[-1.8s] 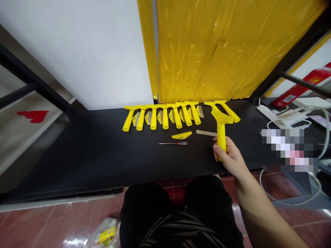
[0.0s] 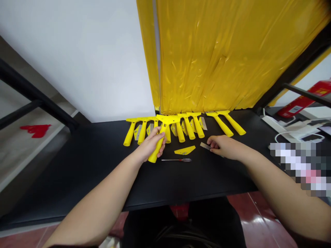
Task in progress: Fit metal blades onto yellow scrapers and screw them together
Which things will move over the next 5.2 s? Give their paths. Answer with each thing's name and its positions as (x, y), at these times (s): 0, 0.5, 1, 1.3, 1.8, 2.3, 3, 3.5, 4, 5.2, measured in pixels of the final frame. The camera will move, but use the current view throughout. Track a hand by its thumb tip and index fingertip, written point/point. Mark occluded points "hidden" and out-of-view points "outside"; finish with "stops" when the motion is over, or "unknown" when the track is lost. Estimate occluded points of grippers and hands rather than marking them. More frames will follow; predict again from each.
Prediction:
yellow scraper handle: (161, 136) (165, 137) (168, 135) (167, 138) (168, 138) (166, 137) (167, 137) (168, 139) (170, 140) (171, 140)
metal blade: (206, 147) (204, 141) (188, 130) (185, 133) (186, 128) (183, 129) (188, 129) (183, 134) (185, 136) (186, 138)
left hand: (166, 133)/(164, 132) (168, 135)/(167, 132) (167, 140)/(169, 132) (165, 140)/(169, 135) (165, 141)/(169, 137) (163, 140)/(167, 135) (164, 140)/(168, 135) (165, 142)/(170, 137) (167, 142)/(171, 137) (168, 144)/(173, 138)
right hand: (212, 150)/(207, 146) (198, 138)/(203, 138) (182, 124)/(185, 125) (180, 128)/(181, 128) (187, 124)/(186, 126) (181, 132)/(184, 125) (187, 126)/(186, 127) (180, 131)/(184, 127) (181, 132)/(185, 132) (181, 134)/(183, 136)

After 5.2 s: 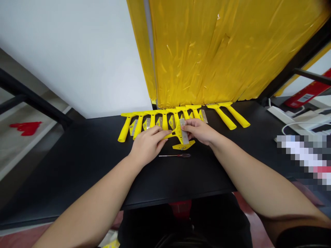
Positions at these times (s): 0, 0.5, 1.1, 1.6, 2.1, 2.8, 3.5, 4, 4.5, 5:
yellow scraper handle: (168, 135) (168, 135) (167, 134) (162, 132) (162, 132) (162, 131) (167, 136) stops
metal blade: (185, 132) (185, 133) (182, 129) (177, 127) (177, 127) (177, 126) (189, 142) stops
yellow clamp plate: (184, 146) (184, 146) (184, 146) (183, 145) (184, 141) (193, 126) (179, 129) (206, 147) stops
left hand: (166, 139)/(170, 133) (166, 139)/(171, 132) (163, 137)/(168, 131) (160, 135)/(164, 128) (160, 135)/(164, 128) (160, 135)/(164, 128) (164, 139)/(169, 133) (162, 138)/(172, 129) (162, 139)/(171, 133) (161, 139)/(169, 132)
right hand: (180, 128)/(181, 130) (177, 130)/(180, 129) (179, 128)/(182, 128) (191, 150)/(186, 144) (191, 143)/(192, 142) (190, 125)/(193, 121) (178, 132)/(182, 122) (194, 136)/(192, 130) (239, 132)/(237, 130) (239, 142)/(234, 140)

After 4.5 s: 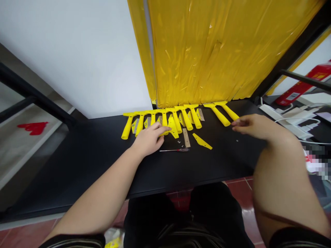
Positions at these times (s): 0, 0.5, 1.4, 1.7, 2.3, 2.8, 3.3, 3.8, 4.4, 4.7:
metal blade: (186, 138) (186, 138) (185, 134) (185, 138) (187, 137) (190, 118) (183, 122) (179, 131) (183, 126) (185, 122)
right hand: (233, 128)/(231, 127) (234, 138)/(229, 136) (183, 138)/(185, 135) (189, 142)/(185, 136) (190, 142)/(189, 134) (188, 122)/(192, 121) (180, 123)/(183, 122) (175, 131)/(178, 128) (181, 126)/(182, 122) (181, 123)/(184, 119)

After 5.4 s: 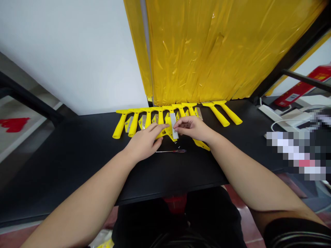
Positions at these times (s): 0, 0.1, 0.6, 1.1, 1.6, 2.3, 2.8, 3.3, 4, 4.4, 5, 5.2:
yellow scraper handle: (162, 134) (162, 134) (165, 137) (167, 139) (166, 138) (165, 138) (165, 139) (165, 138) (165, 138) (165, 138) (162, 134) (161, 130)
metal blade: (174, 126) (175, 127) (175, 132) (176, 135) (176, 134) (176, 134) (179, 136) (178, 136) (178, 133) (178, 133) (176, 129) (174, 126)
yellow clamp plate: (201, 144) (201, 144) (201, 144) (201, 144) (199, 143) (187, 124) (174, 133) (173, 134) (174, 133) (173, 133) (171, 130) (170, 127)
left hand: (160, 138)/(168, 126) (161, 138)/(168, 127) (163, 140)/(172, 131) (165, 142)/(175, 132) (164, 141)/(175, 131) (164, 141)/(174, 132) (164, 142)/(171, 129) (165, 142)/(170, 133) (165, 140)/(172, 132) (166, 140)/(173, 136) (164, 137)/(171, 133) (161, 135)/(168, 131)
right hand: (174, 132)/(175, 130) (174, 132)/(178, 126) (175, 138)/(178, 128) (174, 137)/(177, 125) (198, 147)/(198, 136) (185, 128)/(188, 128) (176, 133)/(179, 122) (175, 133)/(179, 127) (172, 135)/(177, 129) (169, 135)/(174, 133) (177, 129)/(178, 135) (179, 142)/(180, 143)

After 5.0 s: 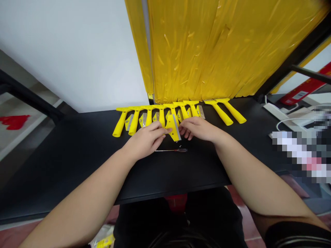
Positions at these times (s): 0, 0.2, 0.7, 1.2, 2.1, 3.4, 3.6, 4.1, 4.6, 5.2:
yellow scraper handle: (163, 132) (162, 129) (163, 132) (163, 136) (167, 141) (161, 131) (161, 131) (161, 127) (159, 125) (160, 130)
metal blade: (177, 127) (175, 125) (177, 129) (179, 133) (183, 140) (174, 121) (174, 121) (175, 122) (172, 118) (175, 119)
yellow clamp plate: (172, 128) (171, 125) (173, 129) (174, 134) (178, 140) (171, 127) (171, 127) (171, 124) (168, 120) (171, 121)
small silver screw: hidden (177, 141) (178, 132) (180, 123) (176, 130) hidden hidden hidden hidden hidden
left hand: (165, 136)/(172, 131) (162, 133)/(169, 129) (164, 137)/(172, 134) (165, 139)/(174, 138) (167, 143)/(177, 142) (163, 134)/(170, 130) (164, 135)/(171, 130) (161, 133)/(171, 129) (159, 131)/(169, 128) (166, 134)/(167, 129)
right hand: (179, 128)/(179, 134) (180, 141)/(181, 142) (179, 139)/(177, 143) (181, 122)/(182, 123) (174, 131)/(179, 123) (173, 134)/(174, 133) (172, 134)/(177, 132) (177, 129)/(181, 124) (176, 147)/(173, 145) (178, 143)/(175, 147)

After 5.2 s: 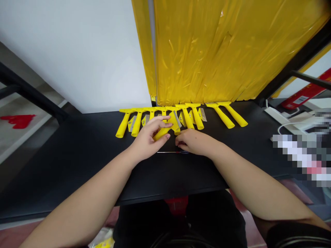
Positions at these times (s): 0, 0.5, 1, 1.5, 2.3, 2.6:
yellow scraper handle: (163, 131) (158, 138) (159, 140) (161, 141) (152, 131) (153, 131)
metal blade: (178, 121) (168, 111) (169, 112) (175, 116) (158, 106) (159, 106)
yellow clamp plate: (174, 123) (168, 116) (168, 118) (173, 122) (158, 111) (157, 111)
small screwdriver: (174, 152) (174, 152) (174, 152) (174, 152) (182, 131) (182, 119)
left hand: (168, 135)/(169, 131) (166, 130)/(159, 121) (169, 132)/(161, 124) (172, 135)/(163, 126) (161, 124)/(150, 118) (162, 124)/(150, 118)
right hand: (180, 145)/(177, 148) (183, 122)/(183, 121) (178, 125)/(178, 123) (177, 128)/(186, 119) (187, 135)/(188, 136) (186, 123)/(188, 125)

